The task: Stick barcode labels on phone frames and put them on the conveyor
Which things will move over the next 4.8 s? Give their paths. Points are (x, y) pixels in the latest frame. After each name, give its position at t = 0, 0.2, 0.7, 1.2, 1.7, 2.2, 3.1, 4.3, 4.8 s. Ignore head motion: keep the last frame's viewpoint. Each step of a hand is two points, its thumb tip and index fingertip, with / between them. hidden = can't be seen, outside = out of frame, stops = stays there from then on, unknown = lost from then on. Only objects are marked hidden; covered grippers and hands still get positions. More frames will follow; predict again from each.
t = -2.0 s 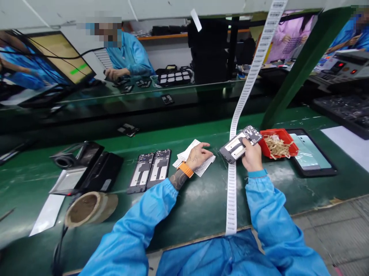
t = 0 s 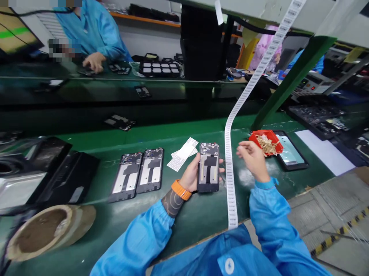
black phone frame: (209, 167) (207, 167) (210, 171) (215, 167) (216, 167) (209, 167) (199, 151) (194, 146) (204, 149)
small barcode label: hidden hidden hidden hidden (234, 169) (219, 135) (209, 155) (203, 151) hidden
left hand: (200, 151)/(219, 155) (199, 151)/(217, 157) (205, 155)/(221, 163) (211, 148)/(229, 162) (210, 149)/(228, 162) (201, 146)/(224, 158) (187, 137)/(210, 138) (197, 136)/(190, 138) (192, 135)/(207, 136)
right hand: (237, 149)/(238, 147) (240, 175)/(238, 173) (231, 171)/(227, 166) (231, 169)/(227, 166) (238, 167)/(238, 168) (215, 145)/(218, 137) (213, 150)/(215, 154) (204, 159)/(204, 156) (207, 155)/(209, 147)

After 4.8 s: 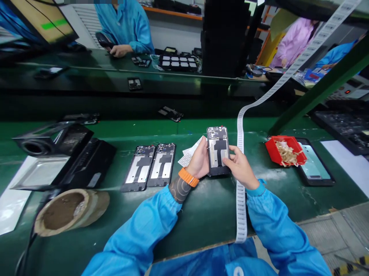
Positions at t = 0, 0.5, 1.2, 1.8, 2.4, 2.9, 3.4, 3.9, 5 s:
black phone frame: (219, 151) (222, 157) (222, 167) (218, 165) (212, 159) (223, 167) (223, 165) (216, 162) hidden
tan adhesive backing strip: hidden hidden hidden hidden (228, 171) (217, 170) (226, 174) hidden hidden
left hand: (207, 135)/(222, 137) (214, 140)/(228, 143) (228, 161)/(227, 154) (221, 144)/(227, 150) (198, 138)/(221, 146) (213, 142)/(231, 149) (204, 140)/(223, 145) (201, 136)/(225, 143) unknown
right hand: (221, 158)/(223, 149) (224, 158)/(229, 161) (234, 148)/(238, 164) (226, 160)/(224, 160) (232, 166)/(236, 170) (220, 162)/(216, 162) (233, 163)/(233, 168) (304, 144)/(306, 143) (243, 151)/(241, 150)

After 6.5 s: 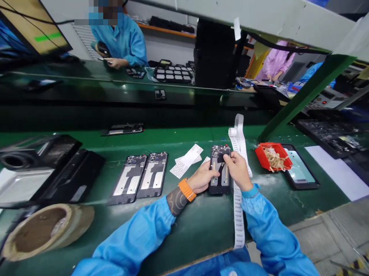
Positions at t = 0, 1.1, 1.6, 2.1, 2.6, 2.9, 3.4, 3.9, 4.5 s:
black phone frame: (220, 170) (215, 170) (215, 171) (218, 177) (224, 187) (225, 193) (225, 191) (224, 188) (225, 197)
left hand: (222, 175)/(222, 164) (213, 151)/(227, 161) (208, 149)/(227, 161) (215, 154)/(226, 161) (223, 162)/(237, 181) (226, 169)/(240, 191) (221, 168)/(239, 185) (222, 167)/(237, 186) (227, 173)/(240, 193)
right hand: (224, 155)/(227, 161) (223, 166)/(223, 167) (217, 167)/(214, 167) (216, 170)/(215, 174) (286, 148)/(286, 152) (267, 178)/(263, 174) (238, 186)/(233, 176) (242, 218)/(238, 197) (242, 215)/(237, 204)

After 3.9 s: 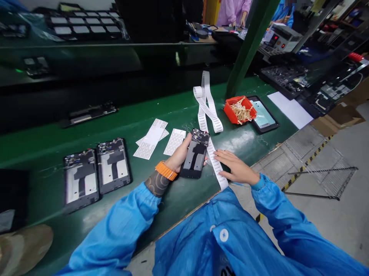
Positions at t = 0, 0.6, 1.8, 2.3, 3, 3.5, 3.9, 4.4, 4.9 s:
black phone frame: (195, 153) (198, 160) (151, 141) (153, 140) (172, 131) (172, 132) (175, 143) (124, 80) (83, 62)
small barcode label: hidden hidden (170, 136) (159, 166) hidden hidden hidden hidden hidden
left hand: (190, 135)/(210, 147) (196, 139)/(213, 152) (145, 122)/(157, 131) (158, 121)/(161, 129) (140, 117)/(166, 116) (137, 115)/(169, 112) (150, 124)/(158, 127) (125, 77)/(126, 81) (135, 90)/(126, 79)
right hand: (219, 171)/(212, 157) (219, 169)/(213, 162) (169, 138)/(178, 144) (157, 162)/(169, 166) (176, 137)/(178, 131) (177, 138)/(179, 134) (182, 140)/(179, 136) (206, 118)/(205, 118) (205, 124)/(203, 123)

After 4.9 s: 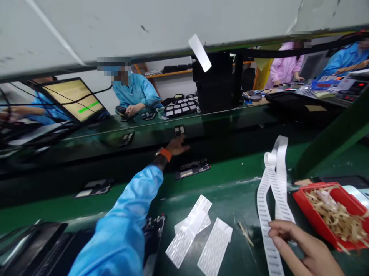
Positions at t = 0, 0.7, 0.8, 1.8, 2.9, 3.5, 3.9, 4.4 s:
black phone frame: (193, 169) (229, 213) (232, 221) (232, 234) (233, 241) (230, 245) (228, 247) (243, 272)
left hand: (195, 157)/(192, 146) (237, 246)/(228, 219) (234, 251)/(230, 226) (213, 222)/(240, 245) (209, 220)/(247, 244) unknown
right hand: (274, 242)/(269, 232) (236, 251)/(234, 218) (236, 251)/(234, 219) (240, 266)/(235, 249) (241, 269)/outside outside outside outside

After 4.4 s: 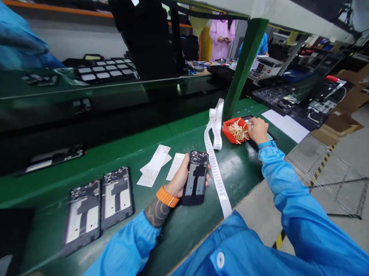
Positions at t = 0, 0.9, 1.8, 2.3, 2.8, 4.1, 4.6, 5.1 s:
black phone frame: (195, 178) (203, 188) (153, 171) (155, 171) (114, 164) (171, 161) (126, 118) (98, 92)
left hand: (188, 153)/(211, 166) (202, 161)/(219, 176) (165, 148)/(166, 151) (165, 149)/(162, 156) (95, 150)/(119, 152) (153, 155)/(153, 161) unknown
right hand: (249, 124)/(249, 122) (223, 191)/(218, 189) (165, 194)/(174, 197) (165, 194)/(172, 195) (179, 156)/(180, 152) (188, 151)/(185, 147) (196, 145)/(196, 144) (193, 154)/(192, 153)

